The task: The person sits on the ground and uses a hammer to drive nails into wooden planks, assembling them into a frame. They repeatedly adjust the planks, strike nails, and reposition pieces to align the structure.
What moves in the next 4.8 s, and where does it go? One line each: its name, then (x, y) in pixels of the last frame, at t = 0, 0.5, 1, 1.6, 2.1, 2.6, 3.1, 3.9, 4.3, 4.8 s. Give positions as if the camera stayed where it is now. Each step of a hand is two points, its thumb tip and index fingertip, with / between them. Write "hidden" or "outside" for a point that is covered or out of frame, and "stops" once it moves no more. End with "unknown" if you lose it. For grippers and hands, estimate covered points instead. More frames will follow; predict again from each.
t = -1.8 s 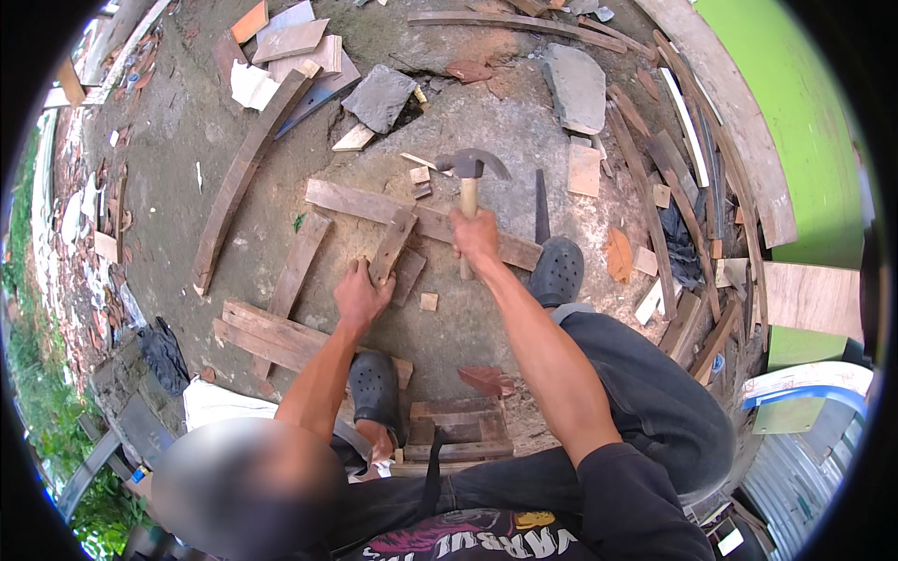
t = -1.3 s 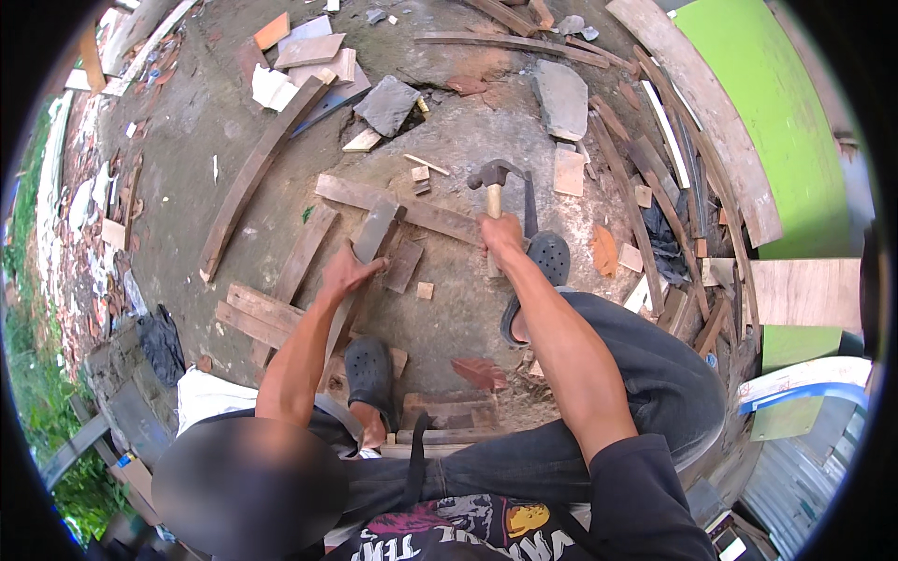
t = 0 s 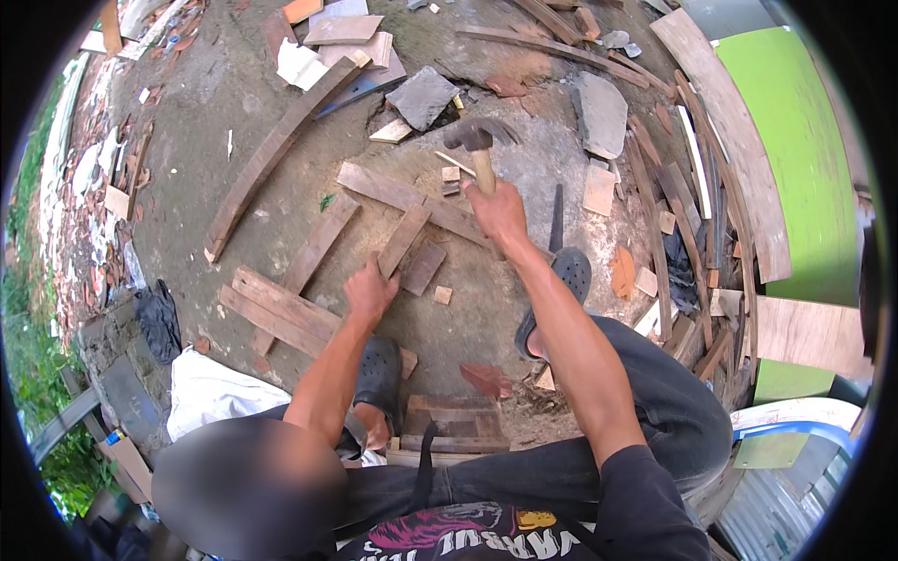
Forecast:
claw hammer with wooden handle: (483, 165) (495, 173) (470, 196) (474, 215) (537, 242) (538, 272) (464, 295) (427, 270) stops
long weathered wooden plank: (369, 292) (371, 296) (374, 296) (365, 288) (369, 308) (370, 317) (359, 316) (352, 339) stops
left hand: (397, 273)/(375, 258) (402, 279)/(381, 263) (400, 281)/(383, 267) (394, 267)/(378, 270) (391, 241)/(390, 254) (397, 249)/(390, 255) (389, 314)/(361, 284) (376, 329)/(356, 312) stops
right hand: (460, 192)/(469, 202) (471, 198)/(476, 206) (463, 224)/(474, 228) (473, 241)/(478, 247) (541, 269)/(551, 276) (537, 301)/(557, 310) (465, 318)/(474, 315) (433, 271)/(435, 267) (437, 265)/(441, 263) (437, 268)/(444, 267)

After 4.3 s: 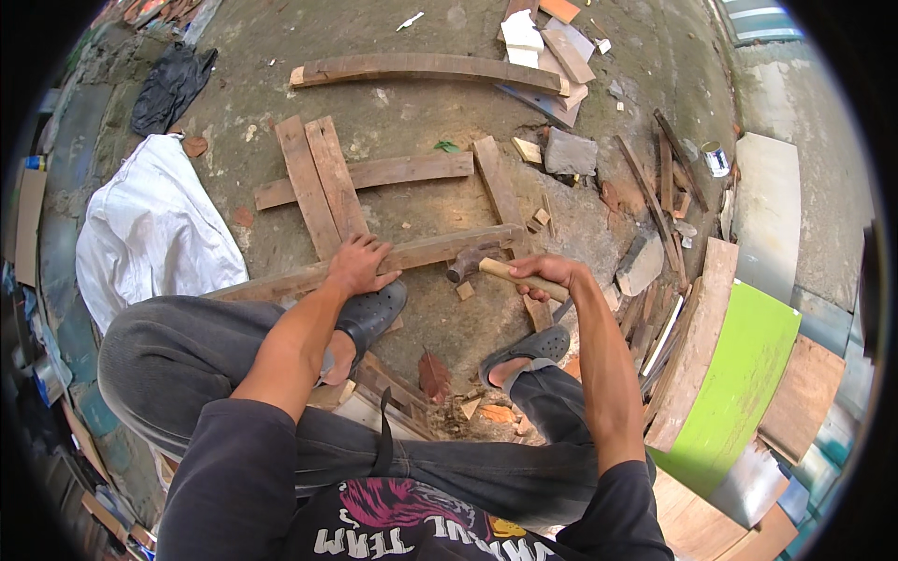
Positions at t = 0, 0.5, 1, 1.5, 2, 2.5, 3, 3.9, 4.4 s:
claw hammer with wooden handle: (497, 268) (499, 269) (488, 270) (474, 271) (453, 276) (512, 350) (505, 355) (474, 382) (483, 390)
long weathered wooden plank: (361, 265) (356, 267) (361, 266) (357, 260) (360, 255) (386, 250) (395, 251) (395, 251) (408, 250)
left hand: (396, 274)/(387, 246) (394, 275)/(385, 248) (393, 275)/(385, 247) (389, 274)/(382, 243) (391, 271)/(381, 241) (441, 233)/(425, 228) (496, 282)/(486, 294) (541, 230)/(529, 227) (444, 257)/(434, 222)
right hand: (510, 273)/(499, 271) (509, 275)/(502, 276) (490, 277)/(490, 285) (474, 277)/(474, 293) (437, 292)/(466, 279) (523, 392)/(528, 348) (516, 399)/(518, 356) (468, 411)/(482, 397) (488, 420)/(485, 409)

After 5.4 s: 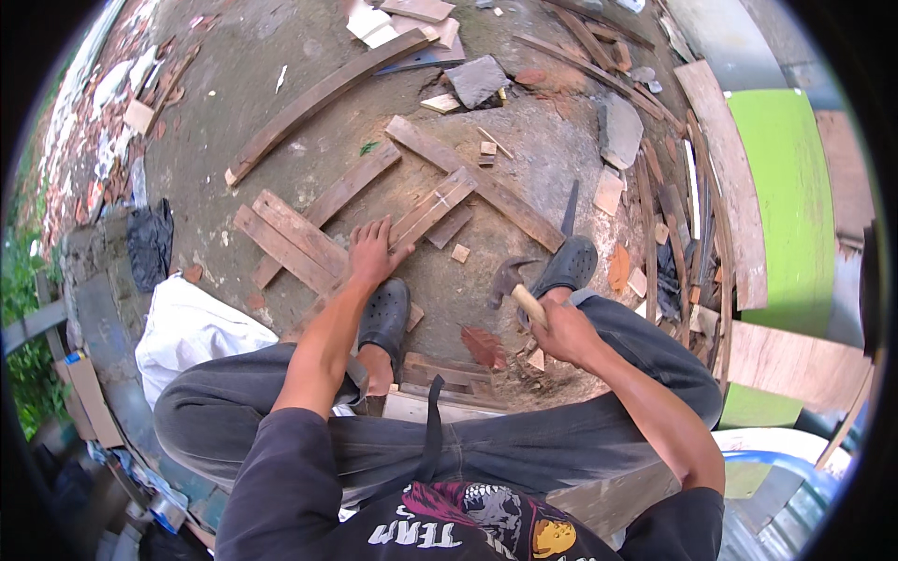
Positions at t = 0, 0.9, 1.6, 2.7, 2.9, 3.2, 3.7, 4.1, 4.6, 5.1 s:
claw hammer with wooden handle: (525, 299) (447, 210) (450, 212) (590, 266) (584, 269) (571, 269) (541, 258) (503, 220) (486, 160) (422, 227)
long weathered wooden plank: (369, 258) (364, 270) (334, 294) (345, 258) (348, 242) (336, 257) (324, 312) (249, 274) (290, 318) (296, 343)
left hand: (410, 248)/(387, 217) (406, 255)/(373, 231) (342, 272)/(323, 264) (353, 251)/(328, 259) (367, 226)/(337, 242) (371, 219)/(341, 249) (351, 273)/(329, 283) (331, 170)/(301, 194) (412, 243)/(372, 239) (382, 301)/(347, 295)
right hand: (537, 324)/(547, 311) (446, 224)/(457, 221) (449, 236)/(460, 234) (607, 295)/(626, 284) (603, 297)/(623, 285) (590, 298)/(610, 283) (564, 282)/(583, 262) (523, 245)/(545, 225) (484, 202)/(489, 164) (443, 248)/(431, 219)

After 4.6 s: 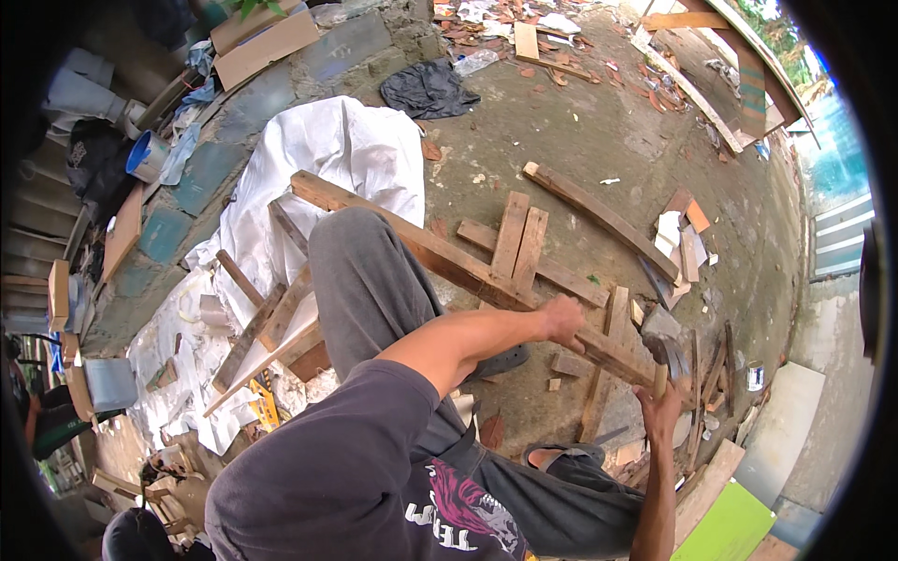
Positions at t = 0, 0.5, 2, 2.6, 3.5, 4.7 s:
claw hammer with wooden handle: (661, 376) (576, 352) (662, 333) (660, 378) (678, 386) (707, 351)
long weathered wooden plank: (491, 283) (468, 293) (492, 276) (543, 236) (642, 228) (633, 289)
left hand: (580, 355)/(563, 324) (525, 351)/(509, 320) (389, 199)/(372, 234) (478, 142)/(486, 154) (673, 151)/(638, 142) (611, 142)/(581, 132)
right hand: (638, 387)/(658, 378) (570, 374)/(583, 356) (652, 358)/(662, 354) (651, 398)/(661, 393) (662, 397)/(668, 398) (686, 359)/(685, 366)

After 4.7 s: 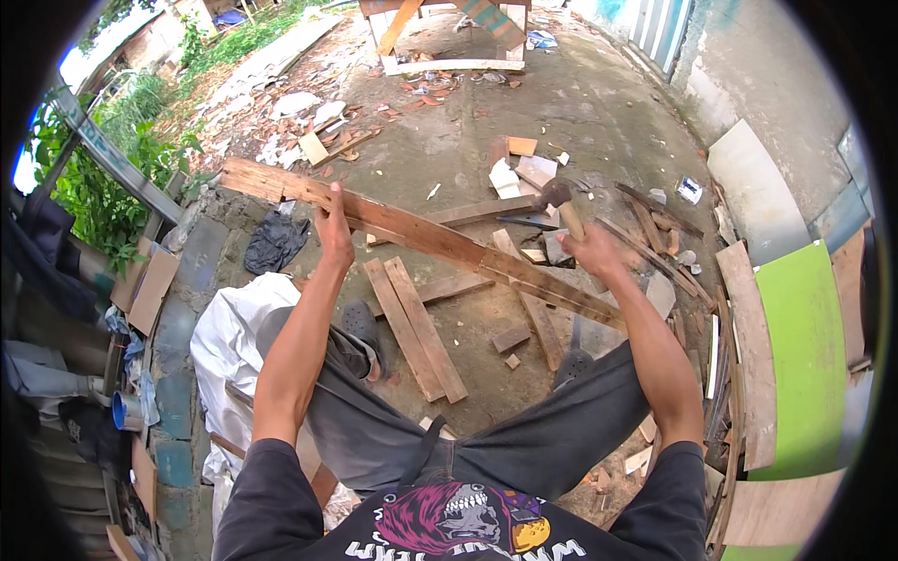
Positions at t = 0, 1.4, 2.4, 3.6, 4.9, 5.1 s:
claw hammer with wooden handle: (570, 217) (481, 241) (480, 235) stops
long weathered wooden plank: (449, 244) (399, 232) (408, 222) (426, 220) (440, 225) (441, 226)
thin reddish wood splinter strip: hidden (380, 242) (387, 233) (380, 226) (340, 290) (340, 290)
left hand: (333, 184)/(334, 191) (337, 210)/(332, 216) (344, 214)/(349, 215) (385, 228)/(388, 222) (442, 249)/(430, 241) (446, 248)/(434, 241)
right hand: (557, 241)/(570, 245) (478, 271)/(494, 255) (480, 263)/(497, 248) stops

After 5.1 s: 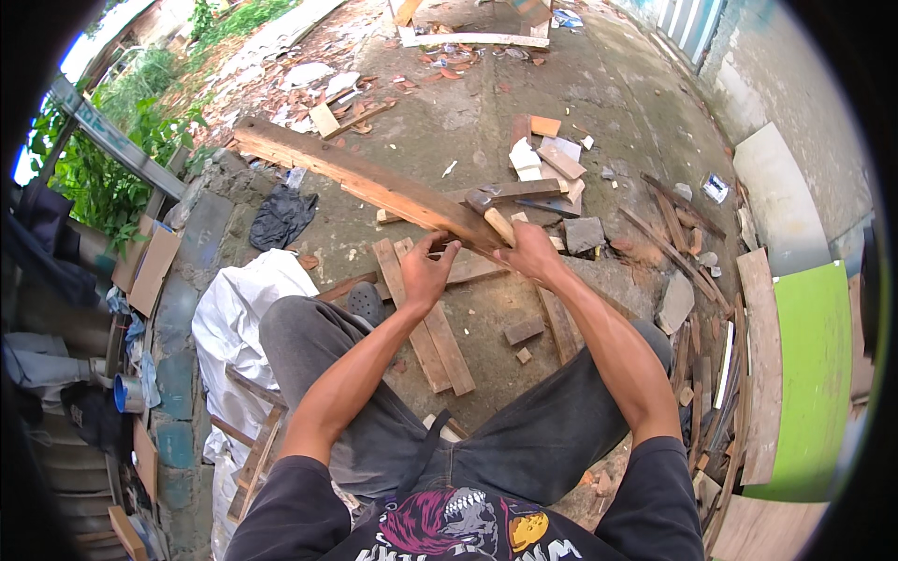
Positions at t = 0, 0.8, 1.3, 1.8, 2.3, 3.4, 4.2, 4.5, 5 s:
claw hammer with wooden handle: (498, 223) (495, 227) (494, 219) (502, 224) (521, 216) (540, 224) (565, 227) (663, 102) (732, 157)
long weathered wooden plank: (453, 219) (452, 224) (447, 215) (453, 217) (453, 199) (440, 171) (461, 154) (627, 107) (584, 167)
left hand: (458, 244)/(446, 235) (456, 248)/(450, 242) (413, 245)/(397, 237) (461, 240)/(436, 237) (414, 195)/(407, 192) (361, 171)/(369, 171) (338, 141)/(344, 138) (388, 170)/(402, 179) (373, 250)/(374, 270)
right hand: (497, 254)/(516, 239) (494, 257)/(511, 242) (491, 250)/(511, 234) (501, 255)/(520, 239) (514, 247)/(536, 233) (530, 253)/(551, 239) (550, 253)/(571, 238) (630, 124)/(658, 134) (717, 121)/(711, 129)

